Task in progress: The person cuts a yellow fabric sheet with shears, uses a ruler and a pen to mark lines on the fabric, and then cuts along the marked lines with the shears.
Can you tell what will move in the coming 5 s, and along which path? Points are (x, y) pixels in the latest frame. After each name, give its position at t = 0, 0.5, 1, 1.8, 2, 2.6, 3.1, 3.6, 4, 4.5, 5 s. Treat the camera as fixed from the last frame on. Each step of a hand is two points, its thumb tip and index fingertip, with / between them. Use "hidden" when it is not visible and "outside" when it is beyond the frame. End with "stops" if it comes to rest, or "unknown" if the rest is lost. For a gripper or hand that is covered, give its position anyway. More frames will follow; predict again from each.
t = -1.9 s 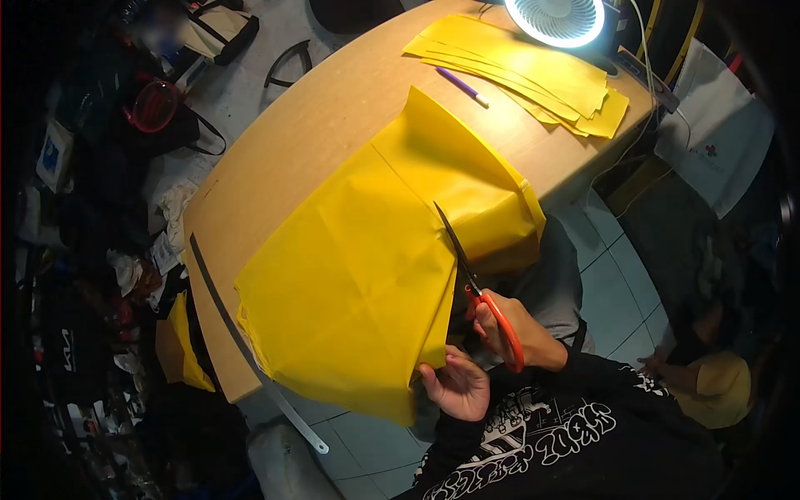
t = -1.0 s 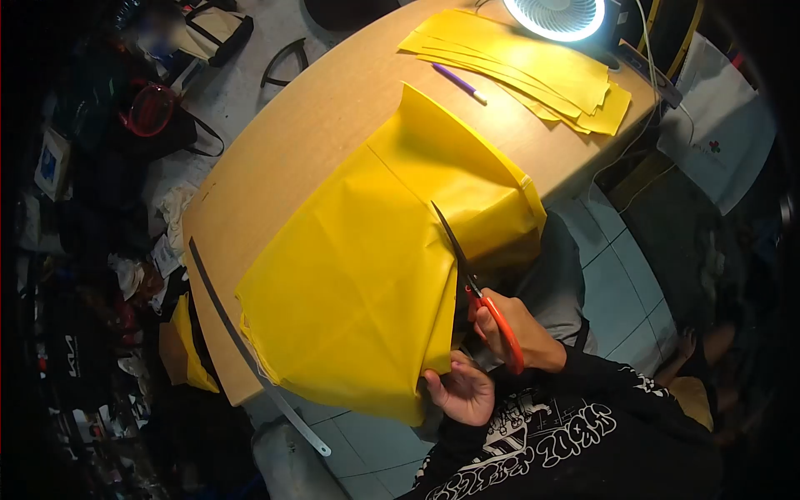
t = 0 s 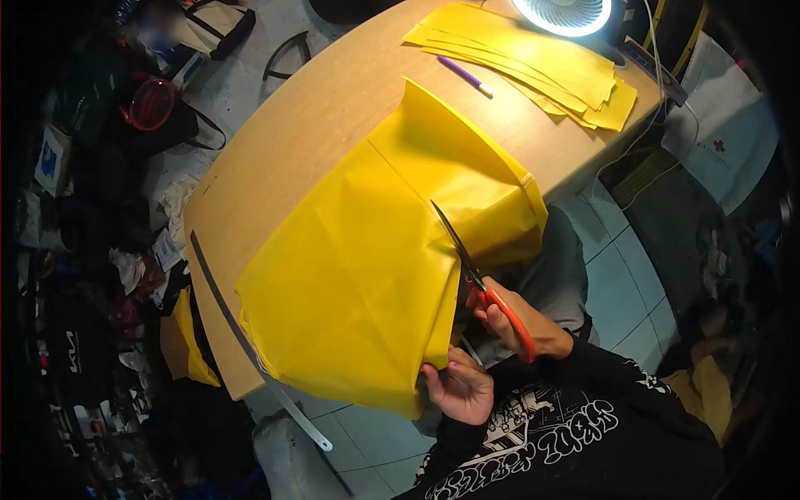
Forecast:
red-handled shears: (478, 280) (469, 280) (467, 281) (469, 287) (470, 287) (496, 284) (499, 271) (475, 241) (455, 224) (445, 214) (451, 224)
large yellow fabric sheet: (381, 260) (378, 263) (376, 265) (382, 267) (381, 261) (387, 245) (406, 195) (335, 157) (318, 169) (314, 161) (317, 160)
left hand: (421, 371)/(434, 351) (412, 370)/(430, 357) (404, 370)/(416, 354) (412, 380)/(421, 359) (412, 398)/(432, 360) (372, 186)/(334, 147) (332, 121)/(329, 129) (167, 29)/(165, 78) (158, 51)/(176, 79) (157, 39)/(180, 68) (156, 34)/(177, 68)
right hand: (483, 311)/(482, 307) (492, 306)/(464, 310) (494, 281)/(462, 320) (488, 310)/(459, 322) (476, 319)/(464, 311) (505, 315)/(494, 305) (525, 312)/(493, 282) (515, 312)/(468, 266) (486, 288)/(461, 245) (465, 279)/(460, 248) (453, 278)/(472, 257)

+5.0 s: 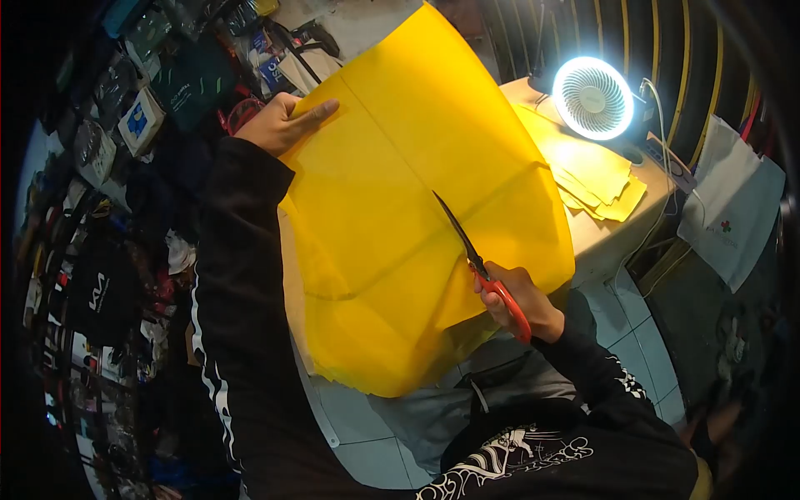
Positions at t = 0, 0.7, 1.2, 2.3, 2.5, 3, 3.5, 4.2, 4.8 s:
left hand: (335, 105)/(336, 129) (334, 102)/(329, 128) (340, 96)/(336, 123) (339, 97)/(333, 127) (340, 96)/(334, 127) (339, 96)/(332, 127) (340, 99)/(335, 129) (349, 95)/(338, 132) (344, 101)/(348, 128)

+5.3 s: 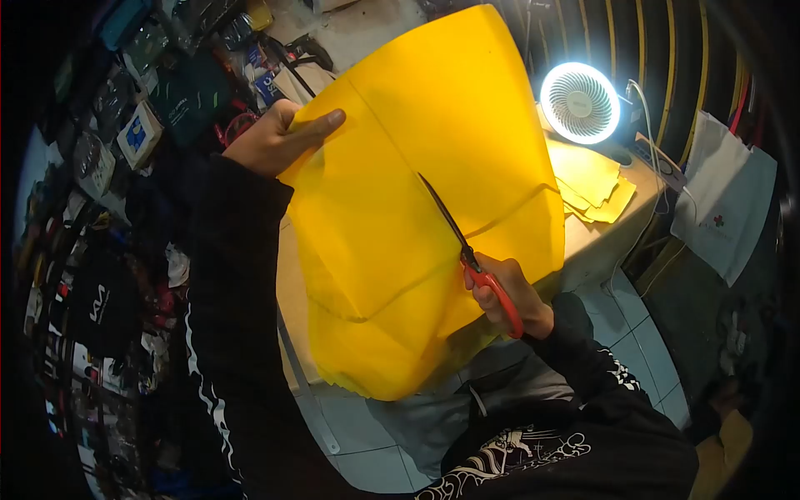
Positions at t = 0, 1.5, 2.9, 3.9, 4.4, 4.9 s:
red-handled shears: (469, 256) (468, 249) (433, 216) (424, 196) (428, 195) (423, 191)
large yellow fabric sheet: (410, 212) (413, 214) (411, 267) (407, 246) stops
left hand: (337, 116)/(346, 144) (326, 97)/(339, 145) (379, 149)/(371, 157) (382, 144)/(375, 155) (383, 147)/(376, 161) (380, 148)/(373, 162)
right hand: (468, 293)/(480, 289) (467, 288)/(481, 282) (427, 205)/(446, 245) (422, 194)/(444, 231) (423, 197)/(438, 219) (419, 191)/(445, 225)

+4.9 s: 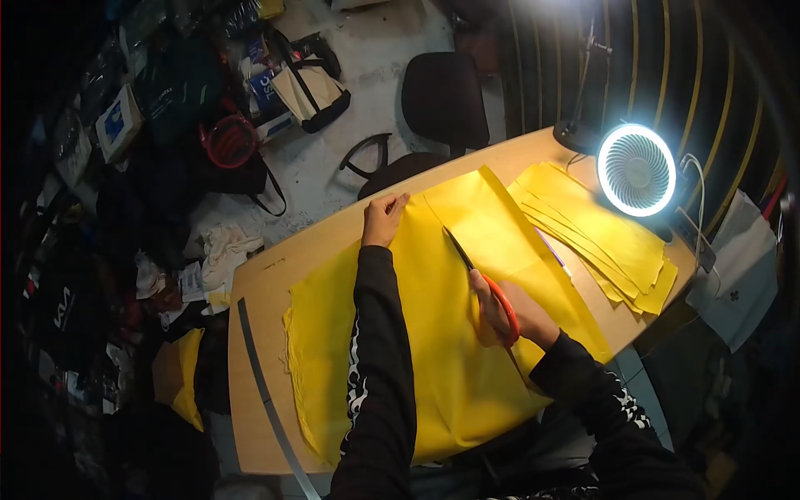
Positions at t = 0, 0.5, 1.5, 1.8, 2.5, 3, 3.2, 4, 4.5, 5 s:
red-handled shears: (476, 274) (472, 267) (468, 266) (468, 265) (466, 261) (466, 259) (463, 258) (456, 251) (454, 247) (449, 242)
right hand: (474, 275)/(499, 322) (471, 268)/(488, 311) (471, 264)/(491, 313) (467, 267)/(484, 308) (466, 263)/(491, 305) (465, 261)/(482, 303) (462, 259)/(481, 297) (456, 252)/(479, 290) (455, 249)/(474, 284) (452, 244)/(466, 274)

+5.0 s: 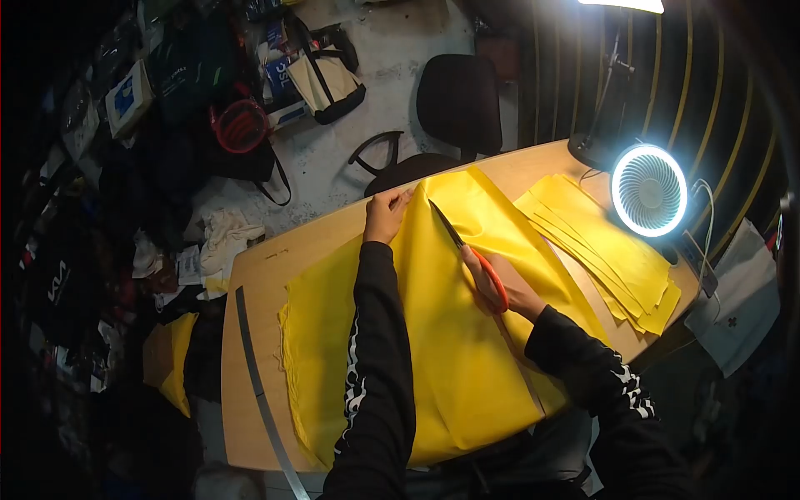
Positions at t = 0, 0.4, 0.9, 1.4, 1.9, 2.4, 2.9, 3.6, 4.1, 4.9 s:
red-handled shears: (462, 247) (461, 244) (460, 244) (456, 239) (454, 233) (453, 231) (448, 225) (610, 124) (689, 132) (724, 253)
large yellow fabric sheet: (421, 325) (422, 325) (420, 324) (420, 325) (417, 322) (417, 322) (415, 323) (428, 348) (433, 344) (415, 353)
left hand: (411, 189)/(398, 203) (408, 190)/(397, 202) (405, 187)/(396, 201) (404, 188)/(396, 202) (404, 186)/(394, 200) (403, 187)/(394, 201) (403, 189)/(395, 201) (423, 221)/(412, 217) (441, 222)/(428, 208) (471, 311)/(448, 274)
right hand: (466, 250)/(477, 281) (463, 246)/(478, 284) (459, 246)/(479, 283) (455, 239)/(477, 272) (452, 232)/(477, 267) (450, 234)/(476, 266) (443, 224)/(468, 261) (629, 106)/(585, 151) (722, 137)/(657, 151) (745, 239)/(705, 245)

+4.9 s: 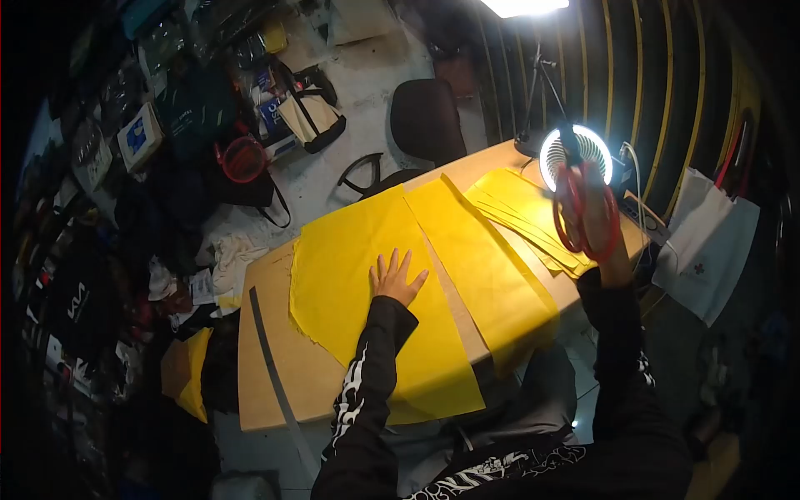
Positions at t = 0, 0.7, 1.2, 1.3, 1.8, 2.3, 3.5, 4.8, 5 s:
red-handled shears: (575, 175) (624, 374) (591, 365) (578, 357) (508, 295) (487, 253) (540, 196) (504, 287) (506, 287)
long yellow fabric strip: (485, 269) (490, 277) (458, 314) (431, 306) (435, 322) (406, 330) (423, 279) (412, 285) (412, 285)
long metal ruler: (276, 381) (276, 381) (276, 381) (276, 381) (276, 381) (276, 381) (276, 381) (306, 318) (383, 289)
left hand: (426, 275)/(407, 252) (510, 349)/(522, 328) (412, 284)/(429, 281) (386, 264)/(393, 267) (355, 353)/(355, 365) (325, 363)/(327, 376) (341, 309)/(340, 295) (334, 428)/(340, 425) (408, 394)/(413, 391)
right hand: (593, 158)/(556, 175) (599, 380)/(615, 387) (566, 375)/(582, 371) (552, 369)/(568, 368) (478, 299)/(490, 305) (470, 280)/(492, 266) (547, 210)/(552, 196) (523, 293)/(524, 278) (474, 356)/(476, 343)

